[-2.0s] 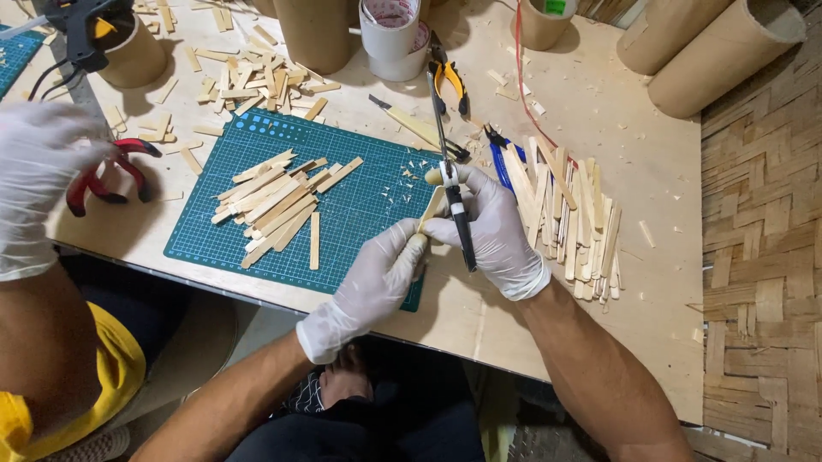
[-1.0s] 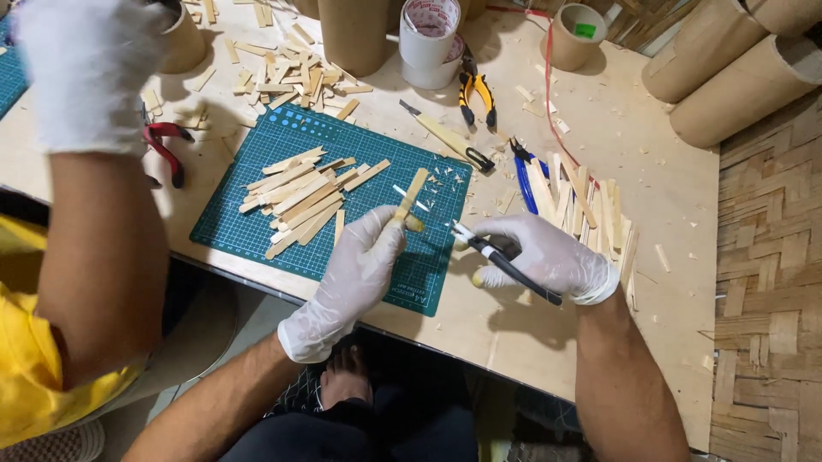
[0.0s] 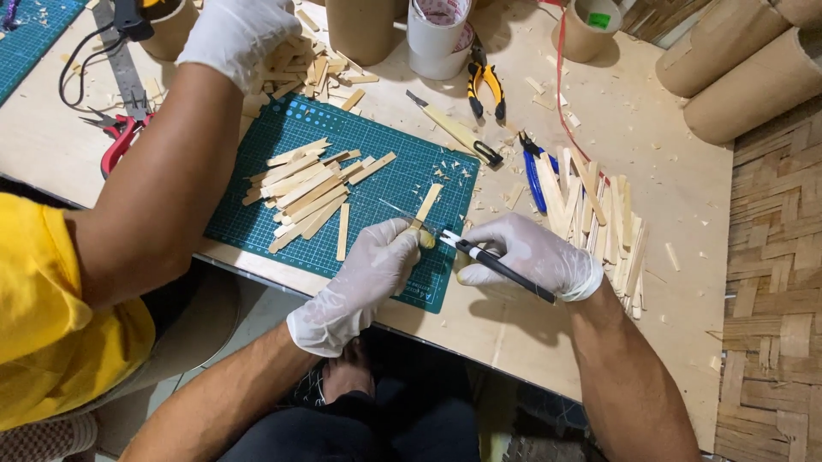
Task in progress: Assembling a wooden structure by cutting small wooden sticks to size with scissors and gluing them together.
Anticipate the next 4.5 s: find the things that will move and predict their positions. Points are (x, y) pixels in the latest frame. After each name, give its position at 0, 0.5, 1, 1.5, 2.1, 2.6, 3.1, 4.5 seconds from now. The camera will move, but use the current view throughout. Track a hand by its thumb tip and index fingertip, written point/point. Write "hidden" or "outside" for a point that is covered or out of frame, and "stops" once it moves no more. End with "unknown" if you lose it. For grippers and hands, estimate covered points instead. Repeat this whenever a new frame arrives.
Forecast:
black and white scissors: (460, 244) (462, 246) (563, 163) (576, 163) (572, 171) (639, 148) (678, 137) (514, 187)
flat wooden stick: (371, 168) (371, 168) (371, 168) (371, 168) (371, 168) (371, 168) (377, 167) (445, 206)
left hand: (421, 240)/(429, 247) (427, 239)/(439, 246) (336, 192)/(337, 172) (361, 140)/(354, 146) (386, 90)/(377, 83) (365, 87)/(365, 78) (378, 170)/(377, 165) (463, 248)/(454, 226)
right hand: (455, 279)/(456, 265) (465, 285)/(461, 270) (531, 189)/(539, 178) (580, 184)/(585, 169) (572, 195)/(586, 177) (599, 191)/(606, 168) (617, 174)/(641, 142) (444, 231)/(472, 171)

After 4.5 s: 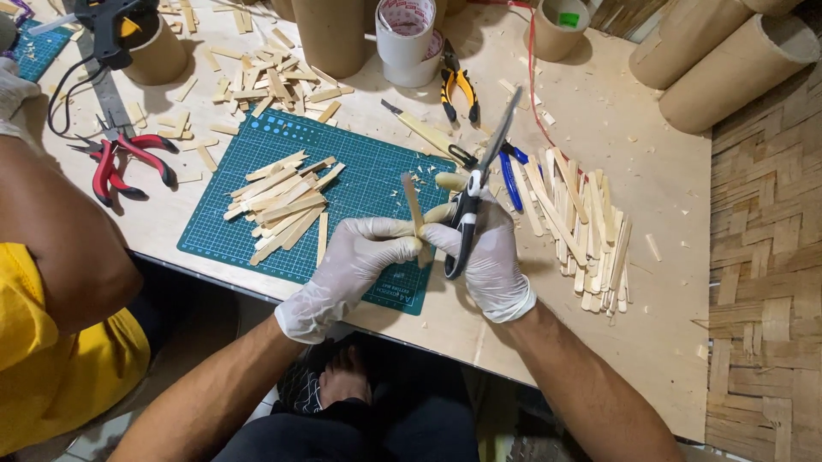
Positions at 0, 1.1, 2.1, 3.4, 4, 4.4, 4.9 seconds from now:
black and white scissors: (475, 186) (444, 198) (436, 213) (466, 199) (422, 242) (411, 251) (409, 253)
flat wooden stick: (414, 208) (410, 229) (408, 237) (443, 242) (348, 200) (368, 213) (370, 219)
left hand: (433, 248)/(425, 227) (410, 249)/(412, 235) (413, 251)/(410, 239) (427, 260)/(438, 285) (344, 215)/(365, 215) (360, 232)/(382, 235) (365, 241)/(386, 247)
right hand: (410, 232)/(434, 172) (404, 238)/(413, 180) (398, 244)/(408, 179) (430, 273)/(410, 197) (403, 291)/(404, 239) (401, 297)/(394, 260) (399, 295)/(396, 271)

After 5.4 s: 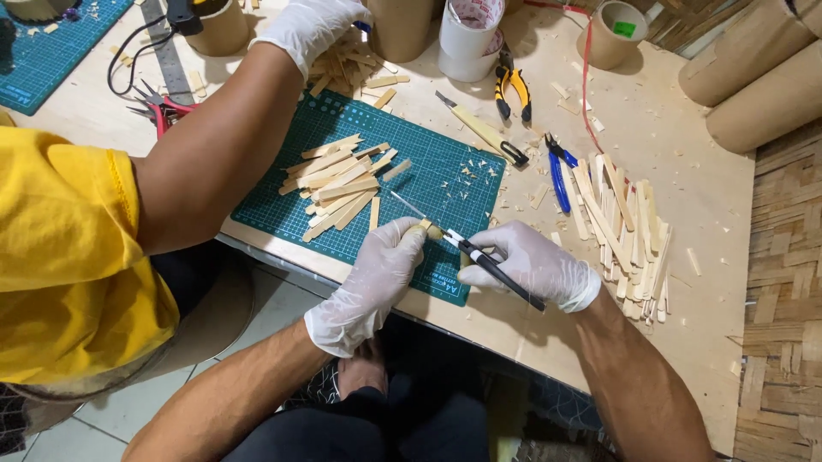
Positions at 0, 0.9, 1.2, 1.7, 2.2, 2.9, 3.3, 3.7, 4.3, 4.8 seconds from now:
black and white scissors: (462, 244) (651, 156) (622, 179) (631, 168) (645, 145) (558, 180) (550, 183) (546, 188) (552, 181) (531, 196)
flat wooden stick: hidden hidden hidden (388, 210) (430, 213) (488, 217) (481, 213) (480, 214) (481, 226) (469, 241)
left hand: (425, 232)/(438, 238) (400, 187)/(394, 184) (411, 175)/(410, 177) (372, 140)/(383, 140) (398, 210)/(396, 203) (474, 230)/(472, 225) (488, 248)/(488, 238) (486, 252)/(486, 238) (474, 248)/(480, 229) (469, 256)/(471, 237)
right hand: (460, 276)/(460, 268) (635, 185)/(646, 165) (605, 212)/(621, 189) (627, 185)/(629, 186) (598, 175)/(626, 145) (501, 218)/(526, 172) (491, 212)/(513, 178) (487, 223)/(511, 183) (489, 220)/(511, 178) (483, 232)/(487, 193)

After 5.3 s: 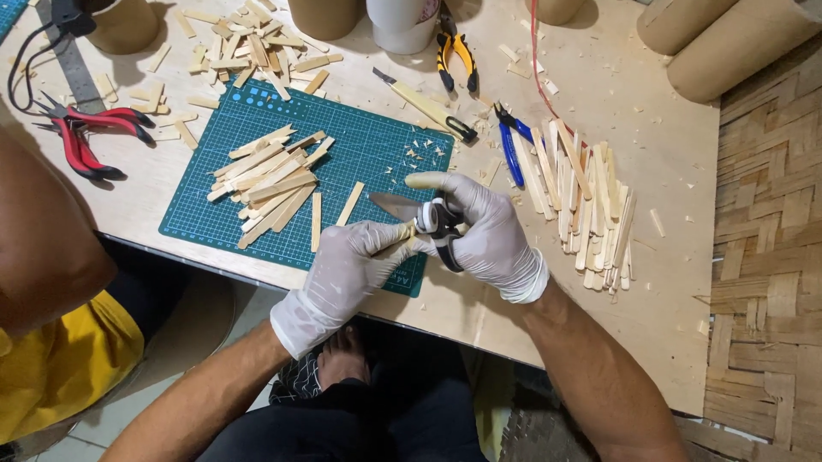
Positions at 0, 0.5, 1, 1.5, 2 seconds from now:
black and white scissors: (430, 217) (425, 219) (429, 208) (427, 187) (461, 153)
flat wooden stick: (414, 231) (413, 236) (419, 225) (420, 212) (441, 211)
left hand: (419, 244)/(419, 230) (413, 248)/(420, 232) (424, 246)/(413, 234) (428, 238)/(417, 236) (433, 262)/(457, 256)
right hand: (403, 236)/(411, 178) (408, 240)/(408, 186) (405, 247)/(413, 178) (409, 233)/(425, 172) (441, 222)/(433, 178)

